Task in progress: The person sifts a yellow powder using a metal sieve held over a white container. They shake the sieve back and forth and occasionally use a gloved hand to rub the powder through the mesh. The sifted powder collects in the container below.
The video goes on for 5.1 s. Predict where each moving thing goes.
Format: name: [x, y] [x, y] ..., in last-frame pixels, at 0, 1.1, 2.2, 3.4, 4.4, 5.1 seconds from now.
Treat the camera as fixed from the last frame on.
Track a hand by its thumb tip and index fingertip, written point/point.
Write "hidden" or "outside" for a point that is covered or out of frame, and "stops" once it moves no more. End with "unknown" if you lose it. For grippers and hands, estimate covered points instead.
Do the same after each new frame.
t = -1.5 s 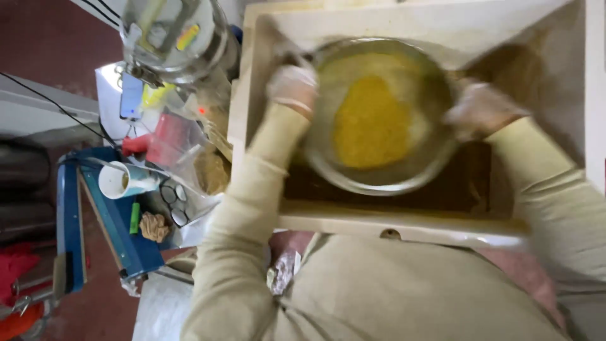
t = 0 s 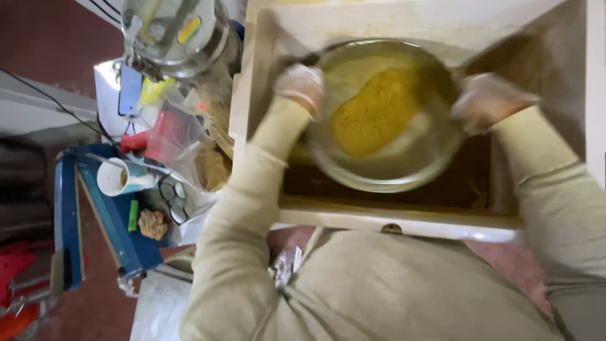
round metal sieve: [384, 116] [405, 115] [373, 119] [394, 133] [408, 138] [408, 136]
left hand: [315, 85]/[318, 85] [344, 107]/[348, 102] [311, 100]/[307, 89] [333, 121]/[329, 107] [351, 120]/[348, 89] [353, 124]/[349, 90]
right hand: [470, 122]/[473, 119] [470, 108]/[484, 110] [456, 131]/[452, 105] [483, 129]/[478, 113] [391, 144]/[404, 96] [399, 131]/[388, 120]

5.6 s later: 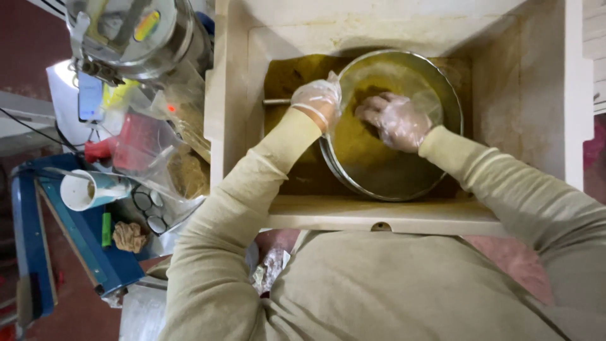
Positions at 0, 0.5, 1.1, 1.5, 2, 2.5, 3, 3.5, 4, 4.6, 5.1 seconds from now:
round metal sieve: [391, 125] [391, 121] [389, 123] [395, 124] [404, 105] [354, 106] [391, 110] [394, 120] [391, 125] [386, 124] [382, 121]
left hand: [336, 103]/[331, 92] [335, 105]/[333, 87] [322, 110]/[328, 72] [329, 116]/[331, 73] [320, 89]/[318, 65] [289, 69]/[285, 68] [320, 96]/[319, 87] [335, 100]/[332, 93] [335, 100]/[332, 95] [320, 105]/[325, 76] [315, 100]/[319, 67]
right hand: [378, 121]/[362, 105] [375, 114]/[385, 106] [434, 114]/[429, 111] [441, 107]/[456, 79] [476, 104]/[478, 75] [425, 102]/[438, 81] [458, 99]/[463, 85] [388, 120]/[375, 111] [374, 130]/[352, 117] [435, 92]/[443, 100] [451, 109]/[452, 86]

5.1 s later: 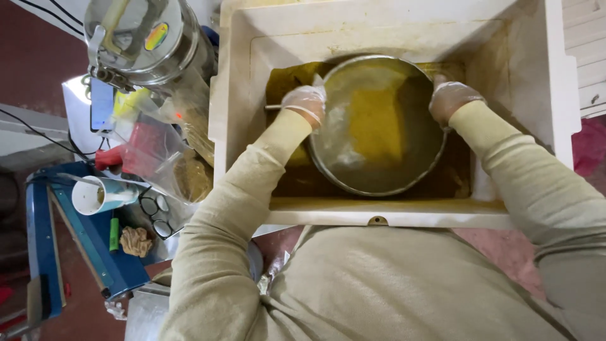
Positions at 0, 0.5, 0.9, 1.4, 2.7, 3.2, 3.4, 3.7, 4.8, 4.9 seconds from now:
round metal sieve: [378, 125] [357, 122] [357, 110] [404, 110] [362, 110] [394, 107] [380, 102] [341, 112] [388, 126] [386, 126]
left hand: [314, 107]/[317, 76] [292, 84]/[297, 62] [291, 105]/[285, 73] [316, 101]/[319, 90] [294, 88]/[293, 78] [316, 98]/[313, 76] [303, 86]/[303, 69] [277, 93]/[277, 42] [333, 96]/[331, 91] [331, 97]/[329, 83]
right hand: [444, 111]/[444, 90] [430, 89]/[437, 86] [421, 85]/[431, 79] [456, 76]/[460, 54] [424, 97]/[434, 91] [448, 90]/[457, 76] [438, 95]/[457, 96] [409, 111]/[417, 104] [391, 125]/[399, 121] [379, 134]/[383, 129]

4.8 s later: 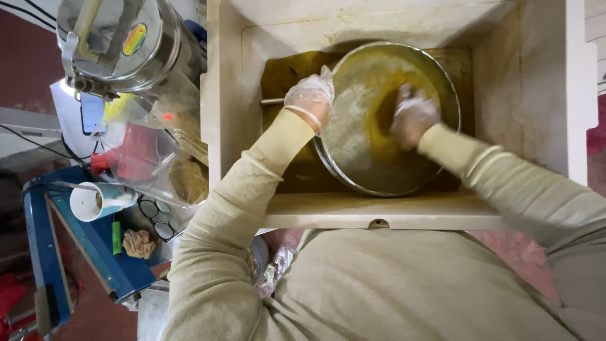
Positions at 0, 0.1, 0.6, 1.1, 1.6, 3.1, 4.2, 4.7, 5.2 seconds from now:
round metal sieve: [387, 119] [385, 120] [386, 122] [388, 119] [385, 121] [359, 113] [371, 103] [371, 109] [370, 113]
left hand: [328, 90]/[327, 84] [326, 91]/[324, 76] [323, 106]/[326, 68] [330, 107]/[333, 63] [315, 110]/[334, 64] [291, 84]/[293, 62] [288, 91]/[284, 65] [309, 84]/[312, 84] [309, 98]/[306, 71]
right hand: [391, 118]/[399, 112] [378, 127]/[382, 121] [383, 115]/[364, 98] [381, 106]/[362, 89] [373, 94]/[375, 81] [446, 76]/[444, 63] [493, 65]/[483, 42] [431, 96]/[438, 77] [431, 92]/[436, 74]

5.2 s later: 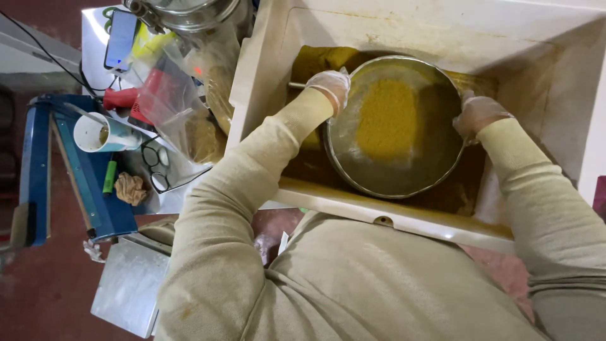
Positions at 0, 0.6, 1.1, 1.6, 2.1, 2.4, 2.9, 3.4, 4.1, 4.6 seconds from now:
round metal sieve: [395, 127] [407, 123] [412, 126] [405, 130] stops
left hand: [340, 97]/[344, 70] [345, 88]/[348, 84] [351, 97]/[358, 73] [349, 90]/[356, 75] [356, 92]/[363, 69] [359, 90]/[368, 67] [367, 94]/[362, 89] [358, 96]/[357, 88] [354, 94]/[365, 65] [351, 99]/[362, 73]
right hand: [459, 122]/[467, 107] [471, 124]/[488, 137] [476, 131]/[489, 145] [469, 124]/[482, 122] [427, 96]/[411, 87] [400, 113]/[395, 93] [389, 110]/[399, 90] [381, 141]/[376, 129] [395, 127]/[375, 112] [415, 141]/[423, 108]

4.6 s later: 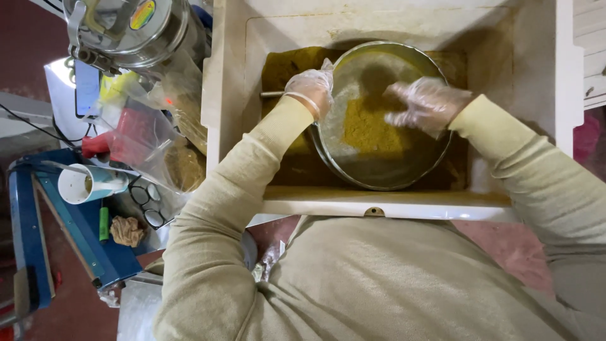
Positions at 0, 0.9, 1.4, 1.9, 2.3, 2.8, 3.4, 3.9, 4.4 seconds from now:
round metal sieve: [382, 116] [408, 99] [355, 107] [407, 107] [399, 107] [349, 106] [388, 98] [361, 100] [413, 97]
left hand: [321, 97]/[327, 68] [337, 88]/[327, 65] [289, 95]/[288, 59] [317, 112]/[314, 69] [314, 94]/[316, 59] [285, 70]/[283, 73] [304, 81]/[301, 60] [293, 90]/[288, 48] [317, 88]/[323, 76]
right hand: [392, 125]/[394, 90] [481, 61]/[490, 60] [433, 94]/[440, 86] [463, 85]/[470, 79] [461, 73]/[469, 69] [422, 87]/[427, 72] [452, 71]/[448, 56] [432, 93]/[430, 72] [474, 76]/[464, 64]

